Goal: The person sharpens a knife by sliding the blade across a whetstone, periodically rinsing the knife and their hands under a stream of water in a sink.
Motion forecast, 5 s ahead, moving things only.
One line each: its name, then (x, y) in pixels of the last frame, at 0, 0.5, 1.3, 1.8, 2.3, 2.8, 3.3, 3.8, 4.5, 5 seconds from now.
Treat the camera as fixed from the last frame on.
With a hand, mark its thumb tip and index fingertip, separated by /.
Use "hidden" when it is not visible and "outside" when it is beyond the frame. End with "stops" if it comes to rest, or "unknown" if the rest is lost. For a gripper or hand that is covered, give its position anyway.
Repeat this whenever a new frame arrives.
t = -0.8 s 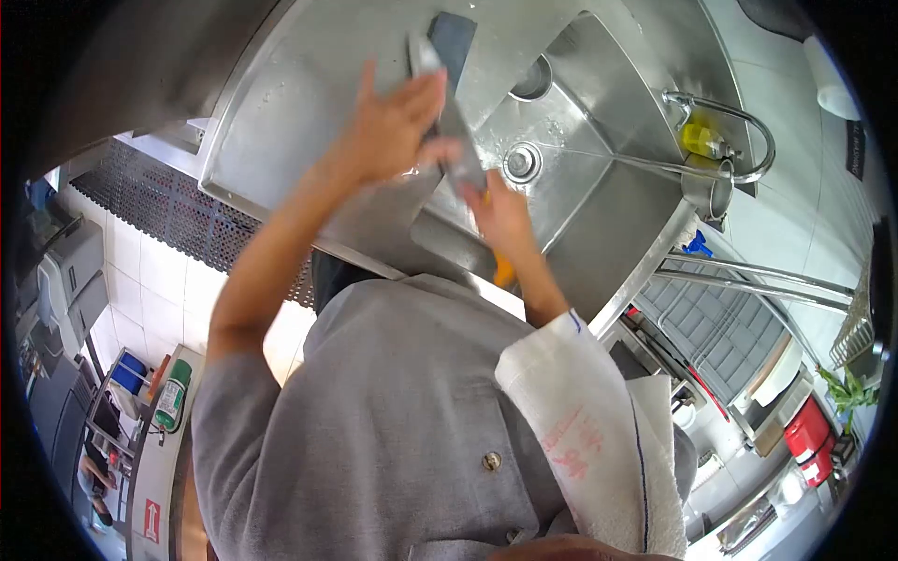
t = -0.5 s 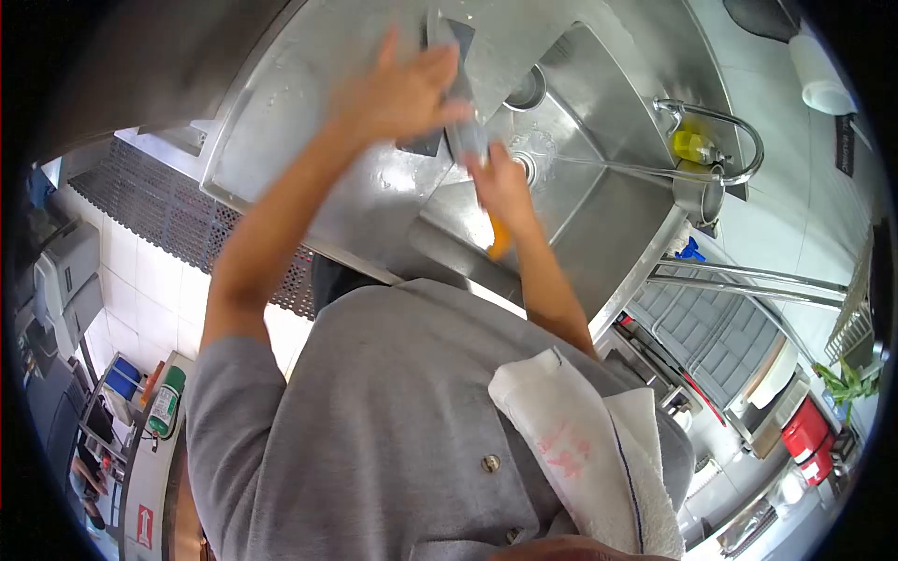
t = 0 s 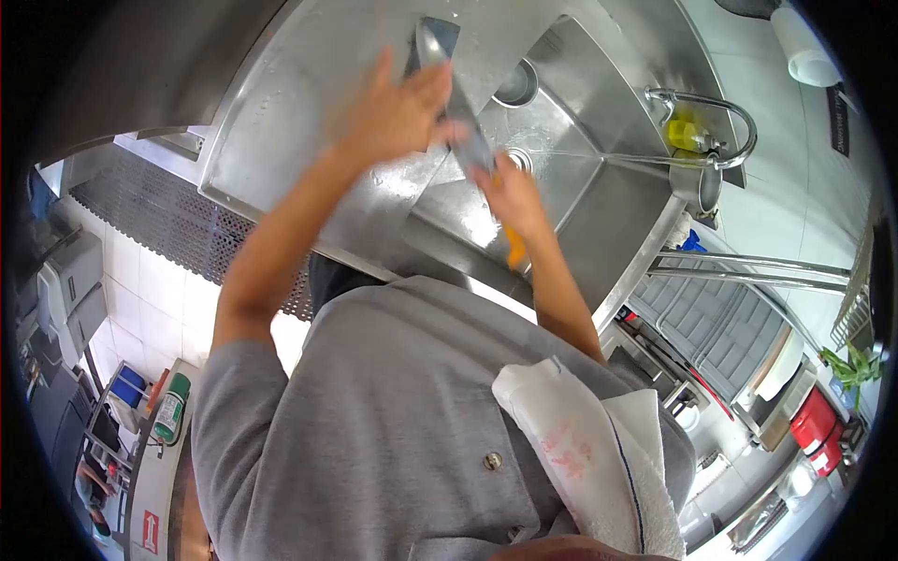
chef's knife with orange handle: (474, 147) (474, 149) (449, 100) (498, 95) (552, 195) (554, 205) (536, 163) (466, 171) (450, 137) (444, 61)
dark gray rectangular whetstone: (432, 67) (432, 67) (432, 67) (432, 67) (432, 67) (432, 67) (424, 59) (413, 113) stops
left hand: (456, 129)/(446, 77) (460, 134)/(445, 83) (429, 74)/(420, 31) outside/(439, 15) (607, 129)/(546, 90) (615, 149)/(565, 105) (429, 109)/(395, 79) (437, 143)/(434, 94) (431, 106)/(427, 57) (422, 16)/outside
right hand: (473, 176)/(486, 172) (471, 173)/(486, 175) (444, 121)/(463, 120) (500, 102)/(485, 128) (549, 226)/(519, 243) (539, 235)/(522, 253) (536, 162)/(529, 165) (459, 178)/(469, 191) (446, 147)/(455, 161) (432, 63)/(445, 81)

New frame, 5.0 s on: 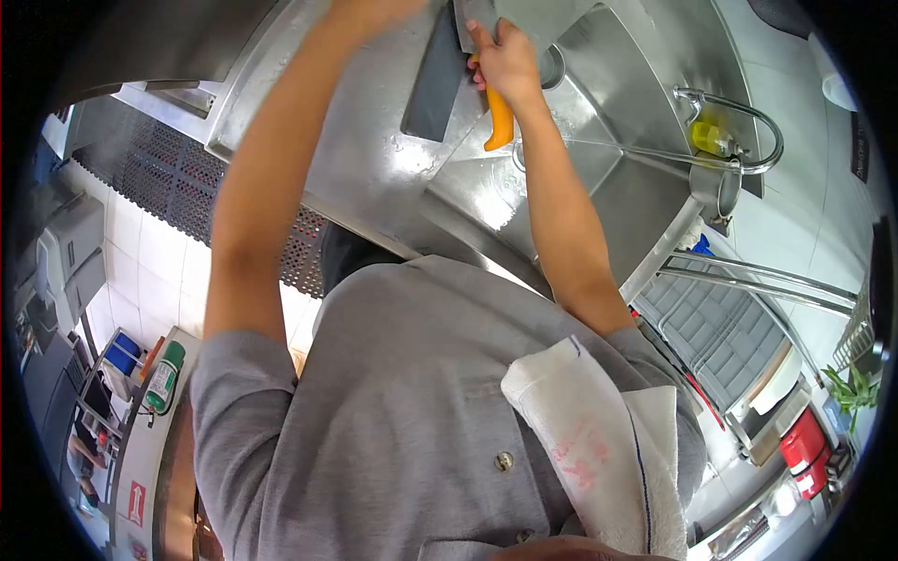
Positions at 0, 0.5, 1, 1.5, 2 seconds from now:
chef's knife with orange handle: (480, 31) (500, 192) (497, 175) (491, 132) (473, 49)
left hand: outside (410, 131)/(400, 122) (407, 124)/(404, 112) (404, 123)/(403, 115) (410, 116)/(404, 107)
right hand: (465, 32)/(477, 52) (496, 206)/(512, 220) (488, 182)/(507, 196) (484, 143)/(505, 159) (457, 46)/(479, 65)

